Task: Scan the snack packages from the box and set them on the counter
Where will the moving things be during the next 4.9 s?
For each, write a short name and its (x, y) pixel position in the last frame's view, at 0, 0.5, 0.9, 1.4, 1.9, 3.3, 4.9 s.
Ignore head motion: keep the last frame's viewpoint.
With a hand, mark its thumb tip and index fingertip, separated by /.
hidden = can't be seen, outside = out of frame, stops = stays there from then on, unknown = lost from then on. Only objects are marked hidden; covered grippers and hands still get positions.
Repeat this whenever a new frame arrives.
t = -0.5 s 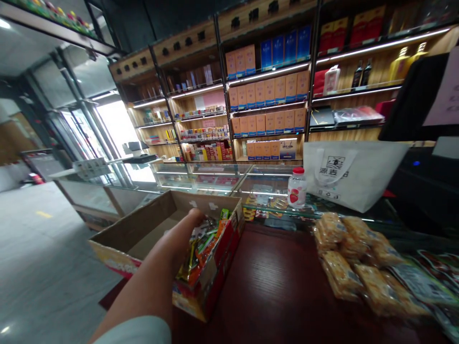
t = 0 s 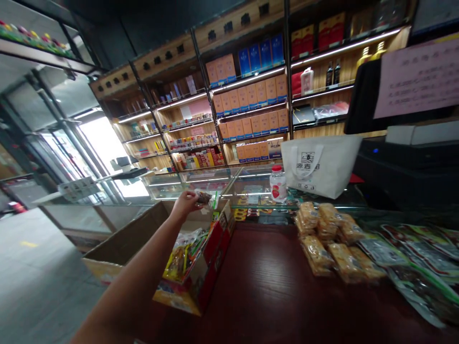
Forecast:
clear snack packet with green edge: (204, 199) (359, 282) (414, 332) (347, 267) (351, 268) (416, 255) hidden
left hand: (201, 197)/(199, 195) (332, 274)/(321, 272) (395, 321)/(371, 316) (324, 276)/(320, 274) (325, 275)/(324, 276) (397, 252)/(386, 239) (200, 229)/(201, 230)

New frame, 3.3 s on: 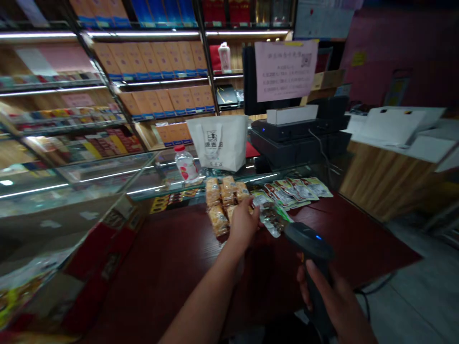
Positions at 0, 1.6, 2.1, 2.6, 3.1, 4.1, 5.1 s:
dark handheld barcode scanner: (311, 250) hidden (201, 232) (230, 245) (242, 252) (229, 267) (295, 238)
clear snack packet with green edge: (265, 207) hidden (270, 227) stops
clear snack packet with green edge: hidden (81, 248) (79, 227) (205, 267) (218, 282) (191, 248) (239, 235)
left hand: (259, 208)/(257, 201) (74, 252)/(77, 253) (58, 231)/(73, 230) (189, 294)/(204, 280) (196, 272)/(202, 260) (188, 259)/(188, 259) (235, 242)/(230, 244)

